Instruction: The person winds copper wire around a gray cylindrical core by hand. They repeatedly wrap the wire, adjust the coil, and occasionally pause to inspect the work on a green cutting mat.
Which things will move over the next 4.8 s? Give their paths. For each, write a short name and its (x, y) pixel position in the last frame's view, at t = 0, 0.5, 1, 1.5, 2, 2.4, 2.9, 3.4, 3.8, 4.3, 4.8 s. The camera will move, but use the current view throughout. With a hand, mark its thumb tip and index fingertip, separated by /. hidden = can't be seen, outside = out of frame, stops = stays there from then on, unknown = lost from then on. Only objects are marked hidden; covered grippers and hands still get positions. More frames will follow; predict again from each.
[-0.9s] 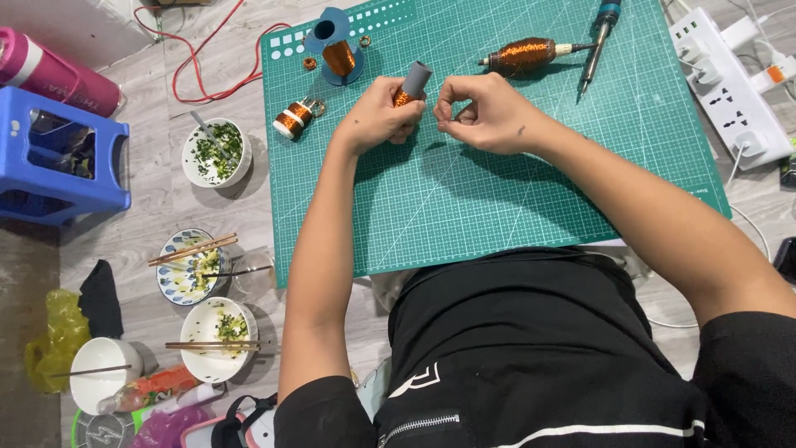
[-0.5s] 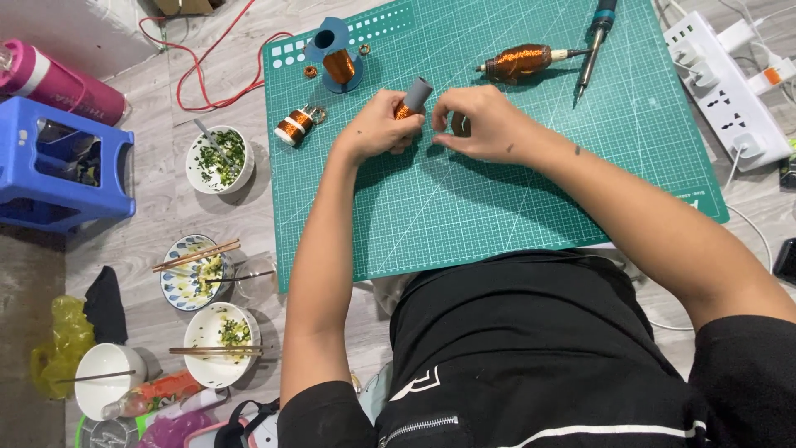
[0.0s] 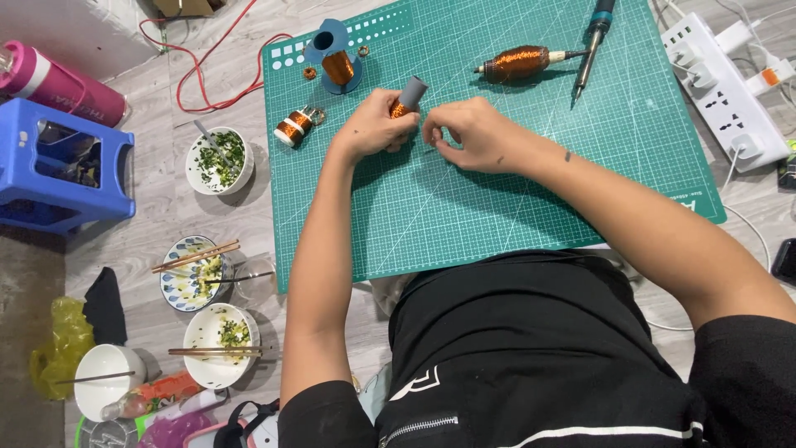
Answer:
gray tube with copper wire coil: (400, 108) (389, 98) (410, 113) (403, 106) (402, 107) (406, 115) (390, 105) (399, 119) (402, 129) (393, 124) (394, 124)
left hand: (414, 121)/(413, 123) (407, 109)/(401, 111) (428, 129)/(429, 131) (419, 122)/(420, 125) (421, 119)/(420, 121) (421, 130)/(422, 132) (411, 116)/(403, 122) (415, 134)/(405, 138) (415, 140)/(403, 145) (408, 138)/(395, 141) (408, 144)/(401, 144)
right hand: (439, 140)/(432, 140) (441, 152)/(430, 140) (441, 135)/(438, 127) (442, 131)/(434, 122) (442, 132)/(438, 128) (443, 128)/(442, 120) (437, 140)/(434, 135) (423, 142)/(424, 144) (430, 156)/(428, 154) (430, 163)/(425, 160) (444, 123)/(432, 111)

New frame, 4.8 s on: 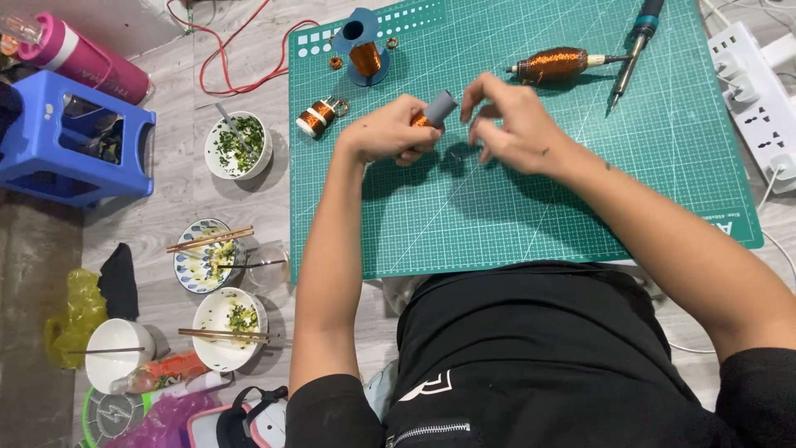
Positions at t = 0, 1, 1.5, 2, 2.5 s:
gray tube with copper wire coil: (425, 119) (455, 137) (498, 71) (507, 68) (528, 40)
left hand: (438, 141)/(430, 140) (464, 170)/(462, 159) (476, 104)/(474, 57) (479, 98)/(456, 74) (482, 106)/(450, 80)
right hand: (478, 122)/(467, 108) (468, 149)/(460, 123) (495, 95)/(500, 48) (494, 88)/(487, 49) (510, 54)/(505, 15)

